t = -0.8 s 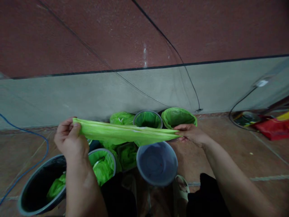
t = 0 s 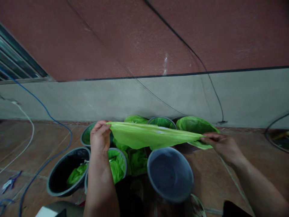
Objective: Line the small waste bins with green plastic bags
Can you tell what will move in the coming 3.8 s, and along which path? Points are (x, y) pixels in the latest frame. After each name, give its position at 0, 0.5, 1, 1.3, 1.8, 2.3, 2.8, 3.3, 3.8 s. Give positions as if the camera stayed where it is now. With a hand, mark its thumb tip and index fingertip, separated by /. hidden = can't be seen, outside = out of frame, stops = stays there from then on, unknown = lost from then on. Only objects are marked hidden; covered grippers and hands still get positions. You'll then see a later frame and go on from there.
green plastic bag: (151, 135) (166, 135) (166, 136) (167, 135) (167, 137) (167, 139) (173, 147) (169, 154) (159, 158)
left hand: (110, 125)/(106, 125) (121, 127)/(119, 123) (117, 124)/(116, 126) (111, 117)/(111, 121) (114, 120)/(114, 123) (123, 120)/(124, 123) (165, 133)/(163, 132) (161, 137)/(158, 134) (152, 135)/(151, 134)
right hand: (200, 138)/(201, 136) (221, 129)/(224, 131) (223, 128)/(228, 132) (231, 127)/(233, 128) (220, 131)/(218, 132) (214, 129)/(211, 130) (182, 139)/(179, 136) (180, 143)/(174, 137) (177, 149)/(175, 147)

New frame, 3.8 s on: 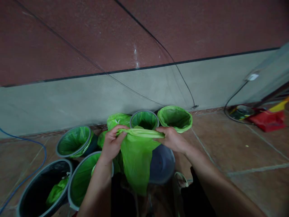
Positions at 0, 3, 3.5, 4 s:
green plastic bag: (138, 152) (160, 165) (153, 161) (161, 166)
left hand: (128, 132)/(128, 131) (141, 150)/(143, 152) (143, 144)/(145, 149) (137, 150)/(137, 152)

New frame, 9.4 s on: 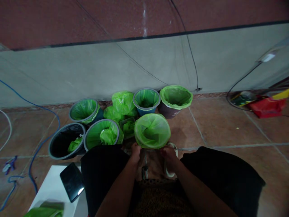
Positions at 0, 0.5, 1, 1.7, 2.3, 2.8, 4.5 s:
green plastic bag: (153, 131) (152, 132) (152, 132) (152, 132) (152, 130) (153, 130) (157, 125)
left hand: (143, 147)/(142, 145) (150, 151)/(149, 149) (144, 146)/(143, 146) (139, 140)/(139, 141) (138, 138)/(140, 139) (135, 137)/(134, 136) unknown
right hand: (161, 148)/(162, 148) (156, 153)/(157, 151) (160, 149)/(161, 150) (152, 144)/(151, 146) (141, 138)/(141, 139) (139, 130)/(141, 132) (144, 134)/(144, 132)

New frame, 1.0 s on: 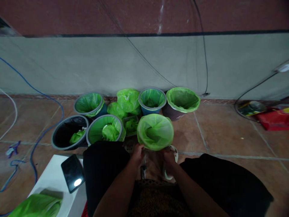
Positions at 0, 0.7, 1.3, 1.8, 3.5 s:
green plastic bag: (155, 132) (155, 132) (156, 131) (156, 131) (161, 126)
left hand: (146, 146)/(145, 146) (141, 139)/(141, 140) (141, 137)/(142, 138) (137, 135)/(136, 134) unknown
right hand: (161, 150)/(163, 152) (154, 144)/(153, 146) (144, 137)/(143, 138) (142, 129)/(144, 131) (146, 134)/(147, 132)

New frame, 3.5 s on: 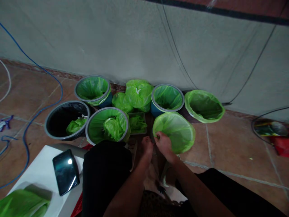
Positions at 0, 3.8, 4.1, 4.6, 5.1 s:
green plastic bag: (174, 133) (168, 139) stops
right hand: (155, 137)/(156, 135) (150, 141)/(150, 143) (152, 134)/(150, 132) (157, 139)/(154, 139) (157, 158)/(154, 156)

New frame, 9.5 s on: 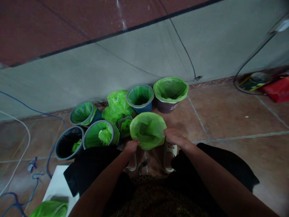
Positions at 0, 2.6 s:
left hand: (137, 145)/(141, 144) (150, 153)/(151, 149)

